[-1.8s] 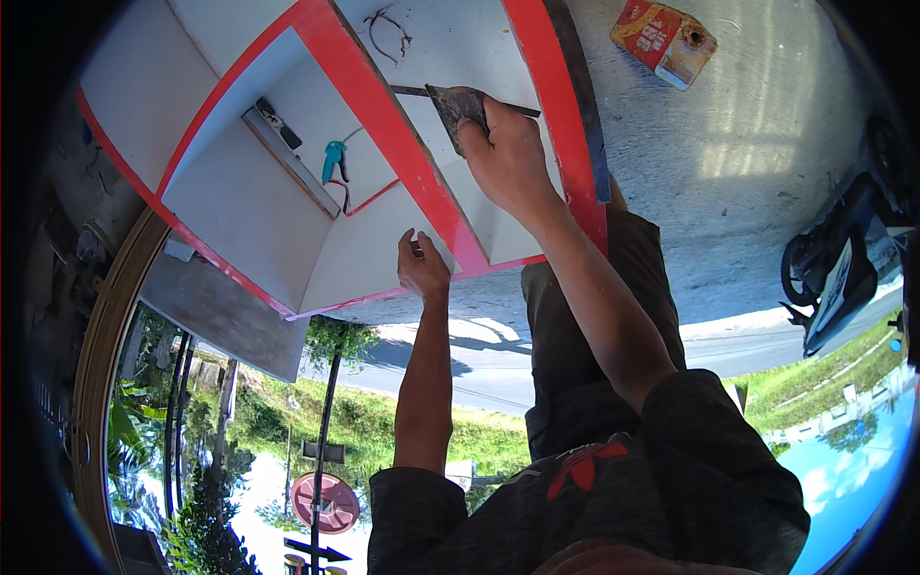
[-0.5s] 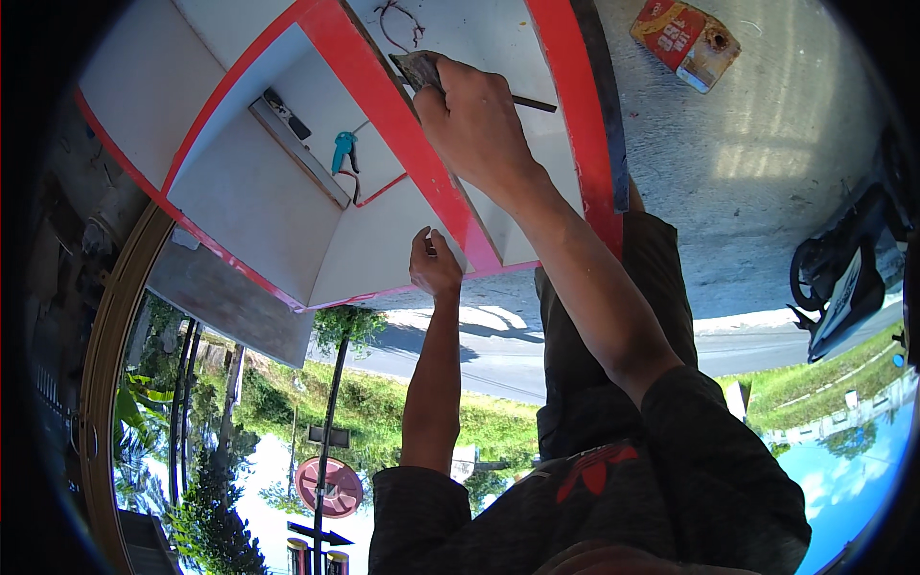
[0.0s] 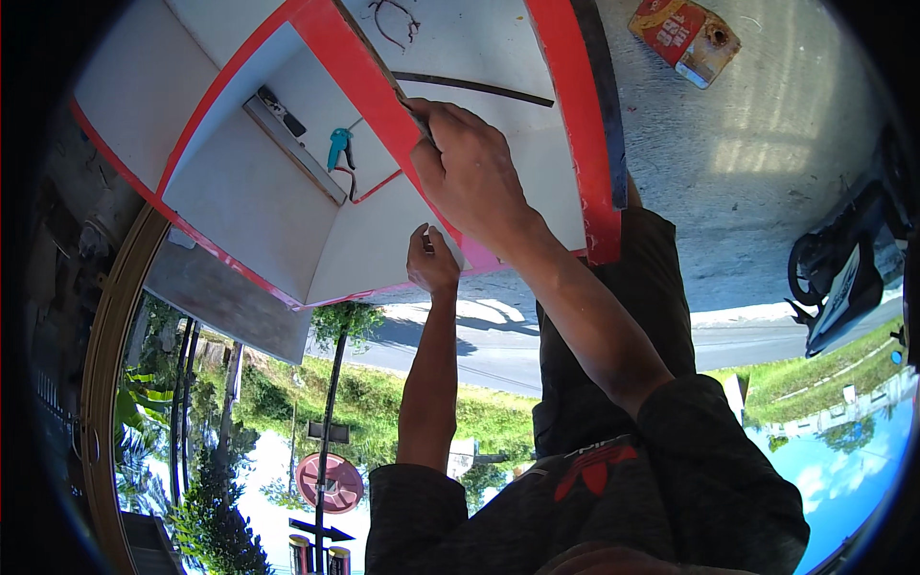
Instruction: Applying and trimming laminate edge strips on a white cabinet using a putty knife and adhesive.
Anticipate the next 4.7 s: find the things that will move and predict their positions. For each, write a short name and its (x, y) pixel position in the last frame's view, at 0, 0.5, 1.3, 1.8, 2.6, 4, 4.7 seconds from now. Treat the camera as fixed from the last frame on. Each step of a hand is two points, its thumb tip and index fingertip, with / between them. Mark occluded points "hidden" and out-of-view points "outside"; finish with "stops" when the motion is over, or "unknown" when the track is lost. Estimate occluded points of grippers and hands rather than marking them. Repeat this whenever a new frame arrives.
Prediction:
dark rectangular glue scraper: (414, 115) (459, 162) (452, 177) (460, 171) (465, 139) (466, 209) (449, 184)
right hand: (432, 133)/(424, 109) (471, 175)/(462, 153) (463, 200)/(454, 171) (477, 188)/(466, 168) (475, 158)/(463, 136) (477, 226)/(465, 203) (461, 205)/(448, 180)

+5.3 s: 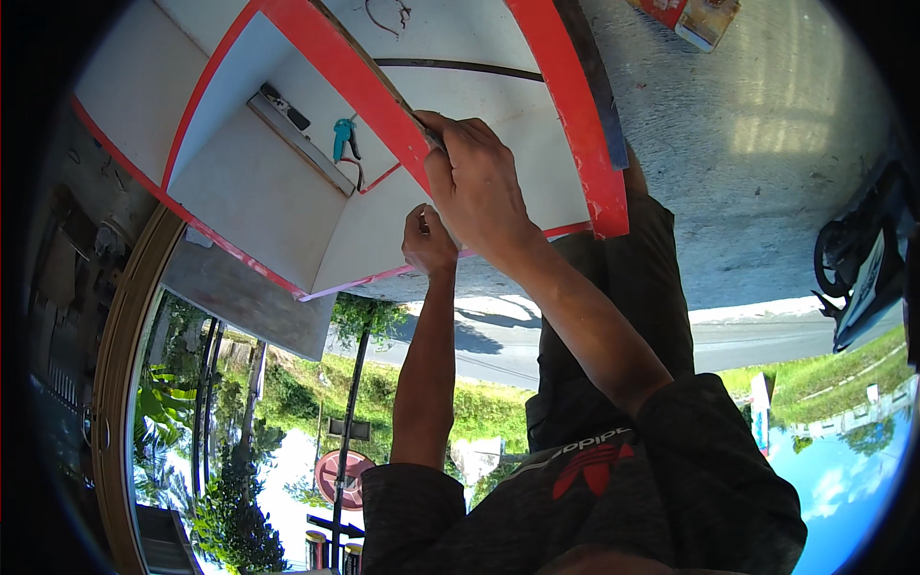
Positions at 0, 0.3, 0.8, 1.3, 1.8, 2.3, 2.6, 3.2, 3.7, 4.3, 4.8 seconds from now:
dark rectangular glue scraper: (427, 131) (407, 112) (417, 103) (368, 44) outside (367, 33) (399, 56) (468, 161) (629, 196) (745, 175) (746, 169)
left hand: (432, 207)/(427, 207) (445, 212)/(435, 213) (434, 214)/(430, 214) (439, 214)/(436, 213) (439, 214)/(436, 212) (438, 209)/(436, 207) (434, 206)/(430, 205) (422, 195)/(420, 194) (380, 211)/(369, 206) (685, 43)/(632, 5) (682, 35)/outside
right hand: (435, 147)/(422, 115) (416, 149)/(406, 111) (434, 111)/(417, 95) (381, 53)/(366, 38) outside outside (423, 62)/(390, 52) (480, 183)/(471, 157) (657, 205)/(645, 160) (760, 167)/(748, 162) (757, 157)/(750, 157)

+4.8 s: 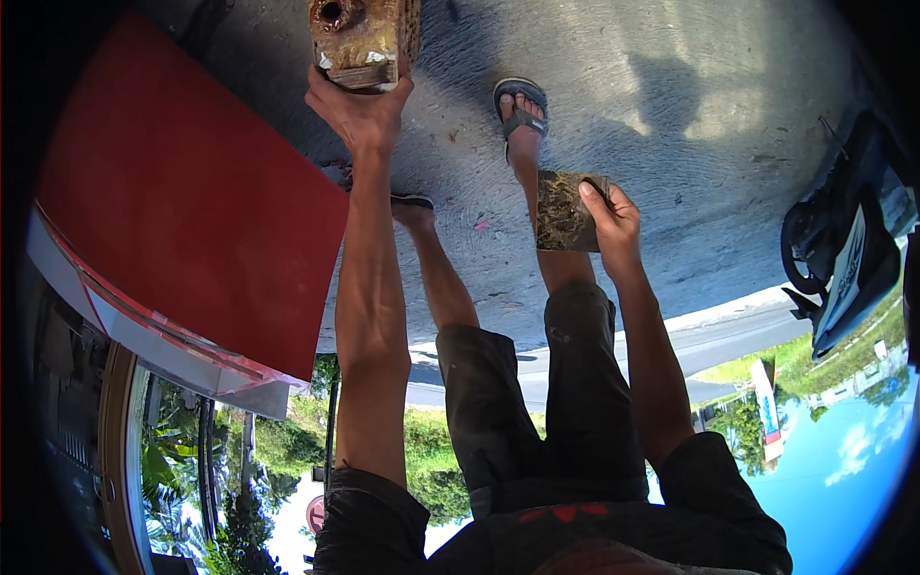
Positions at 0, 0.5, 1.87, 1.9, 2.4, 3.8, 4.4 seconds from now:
dark rectangular glue scraper: (569, 211) (493, 110) (511, 97) (511, 98) (514, 95) (472, 87) (525, 70)
red and yellow adhesive can: (362, 37) (408, 137) (420, 131) (420, 131) (416, 132) (396, 156) (353, 145)
left hand: (408, 74)/(314, 62) (409, 190)/(372, 128) (457, 165)/(428, 106) (457, 165)/(428, 107) (464, 156)/(437, 104) (461, 173)/(426, 129) (457, 148)/(369, 119)
right hand: (586, 187)/(578, 188) (509, 83)/(503, 72) (512, 73)/(521, 73) (512, 74)/(521, 73) (519, 72)/(520, 71) (468, 58)/(476, 56) (570, 63)/(559, 41)

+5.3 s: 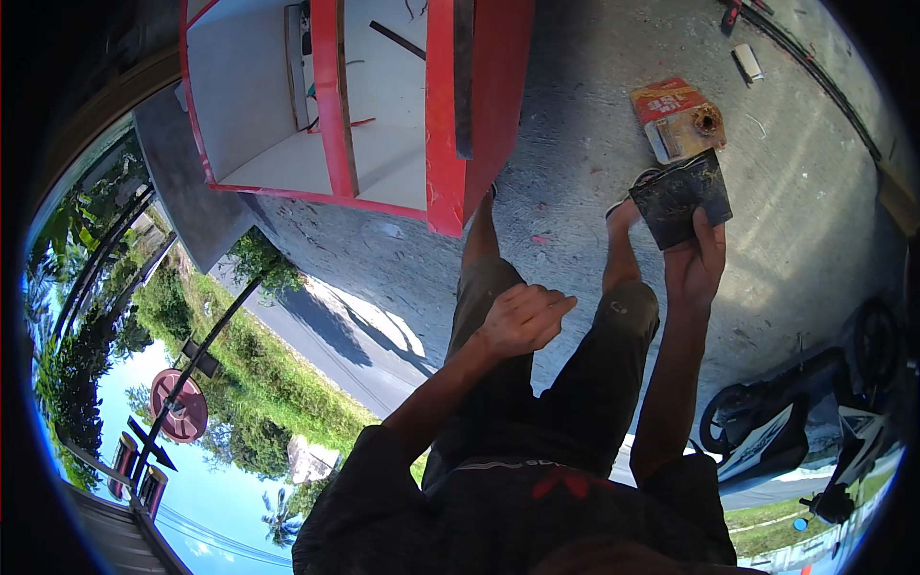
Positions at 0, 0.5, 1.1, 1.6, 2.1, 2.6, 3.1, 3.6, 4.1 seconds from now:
dark rectangular glue scraper: (681, 198) (385, 144) (360, 130) (369, 126) (384, 133) (361, 132) (377, 113) (364, 94) (358, 85)
left hand: (554, 311)/(570, 299) (307, 134)/(301, 123) (320, 152)/(320, 147) (318, 154)/(321, 151) stops
right hand: (698, 212)/(698, 181) (381, 154)/(388, 148) (359, 151)/(368, 135) (367, 154)/(374, 136) (382, 145)/(387, 145) (362, 148)/(366, 135) (379, 127)/(383, 121) (364, 115)/(369, 102) (357, 108)/(363, 95)

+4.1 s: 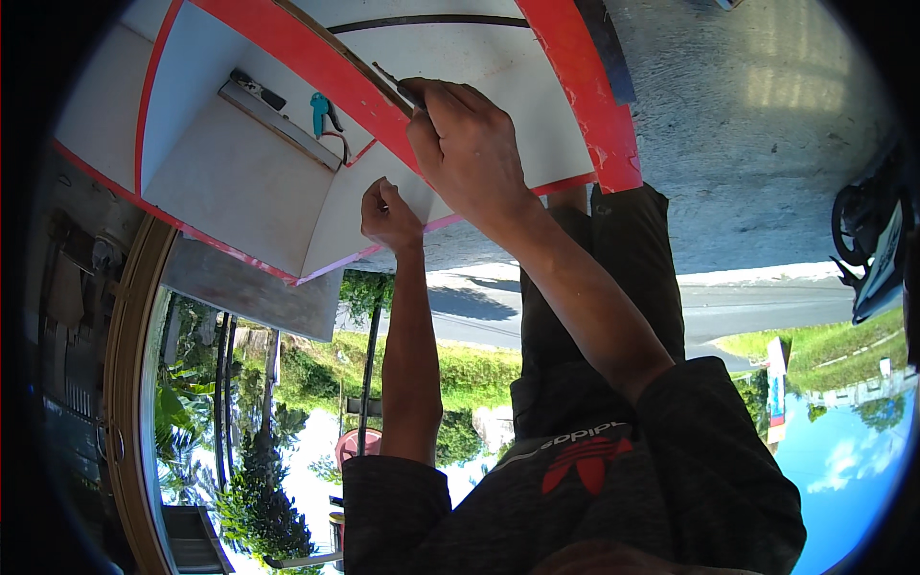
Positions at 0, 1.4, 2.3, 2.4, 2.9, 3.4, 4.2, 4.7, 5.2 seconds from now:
dark rectangular glue scraper: (401, 88) (450, 178) (496, 133) (479, 132) (448, 119) (398, 104) (369, 36) (345, 66) (356, 8)
right hand: (422, 113)/(415, 95) (459, 210)/(455, 176) (505, 156)/(503, 147) (495, 153)/(493, 145) (462, 144)/(456, 126) (416, 132)/(412, 112) (382, 64)/(379, 47) (364, 99)/(353, 76) (379, 31)/(367, 20)

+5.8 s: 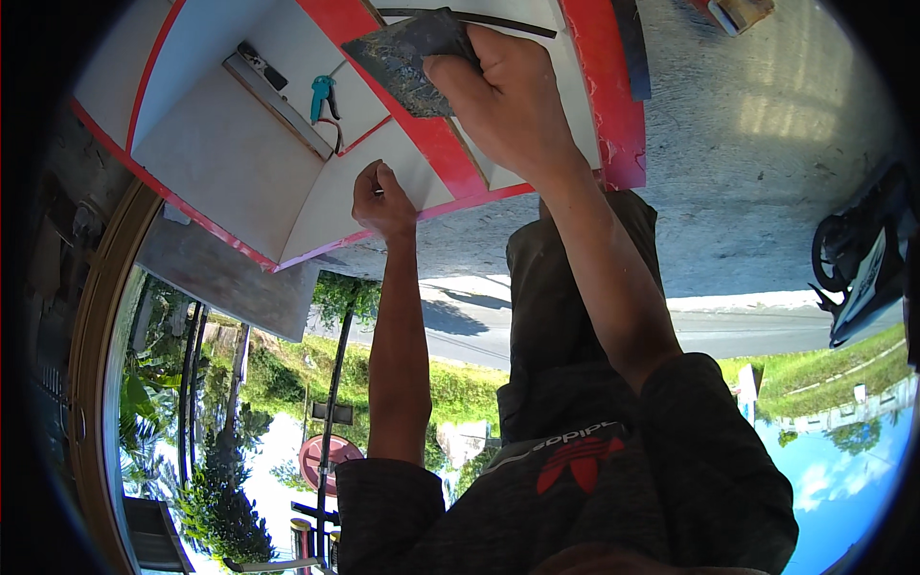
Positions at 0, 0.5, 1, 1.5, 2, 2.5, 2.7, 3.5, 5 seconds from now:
dark rectangular glue scraper: (410, 63) (437, 138) (767, 166) (756, 125) (754, 62) (725, 33) (739, 40) (730, 33) (736, 15)
red and yellow adhesive can: (735, 13) (735, 13) (735, 13) (735, 13) (719, 5) (717, 15) (729, 17) (725, 18) (707, 14)
left hand: (380, 166)/(381, 162) (379, 158)/(380, 155) (385, 167)/(349, 162) (717, 34)/outside (673, 37)/outside (684, 45)/outside (695, 37)/outside (694, 41)/(700, 1) (685, 54)/(687, 9)
right hand: (441, 59)/(458, 75) (463, 157)/(461, 151) (786, 185)/(779, 168) (770, 130)/(762, 123) (768, 60)/(760, 52) (733, 31)/(727, 27) (751, 39)/(745, 34) (742, 33)/(739, 30) (742, 17)/(740, 19)

